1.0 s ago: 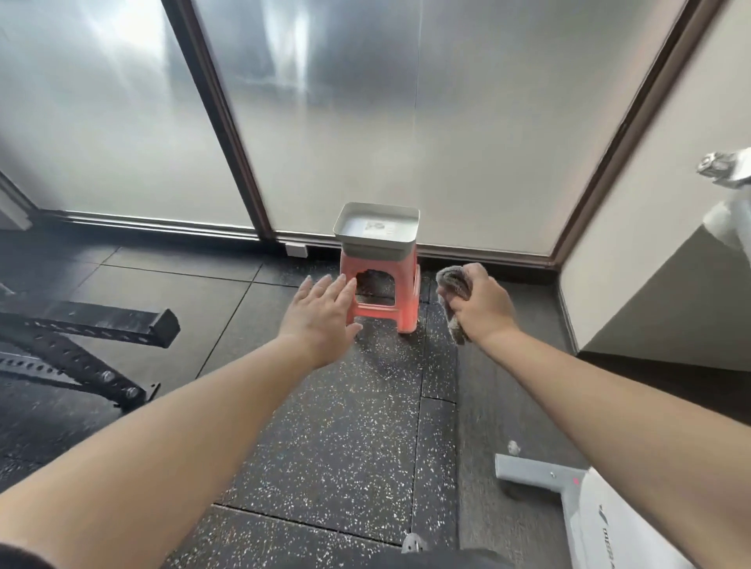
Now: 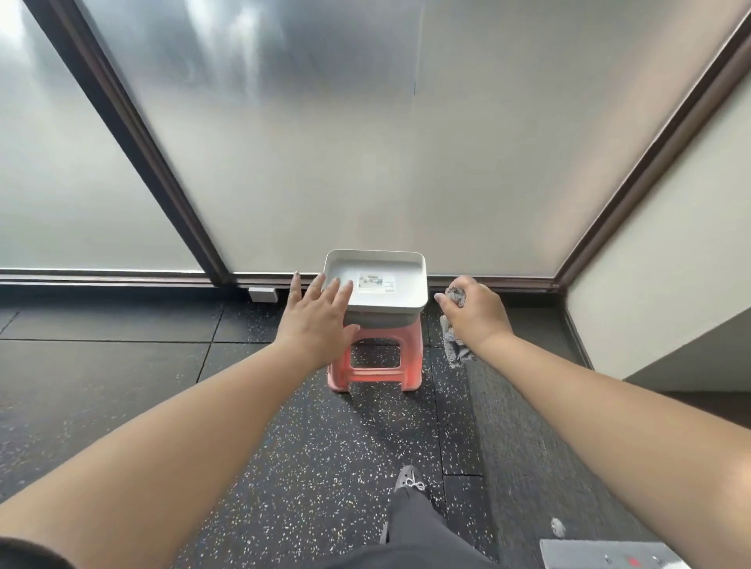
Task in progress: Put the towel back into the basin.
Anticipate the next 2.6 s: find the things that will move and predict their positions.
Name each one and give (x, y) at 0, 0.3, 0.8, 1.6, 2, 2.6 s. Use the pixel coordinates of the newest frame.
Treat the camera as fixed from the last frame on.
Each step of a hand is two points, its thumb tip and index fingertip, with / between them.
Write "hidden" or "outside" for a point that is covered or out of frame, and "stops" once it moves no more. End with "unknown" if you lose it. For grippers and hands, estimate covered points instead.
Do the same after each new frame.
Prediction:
gray towel: (453, 325) (428, 264) (402, 224) (369, 224) (376, 268) (376, 275)
left hand: (360, 318)/(349, 275) (361, 263)/(349, 227) (370, 222)/(361, 200) (363, 214)/(358, 214) (371, 270)/(375, 257) (372, 280)/(368, 259)
right hand: (439, 293)/(450, 290) (409, 253)/(425, 240) (397, 203)/(401, 207) (373, 225)/(384, 211) (379, 272)/(381, 259) (382, 285)/(386, 264)

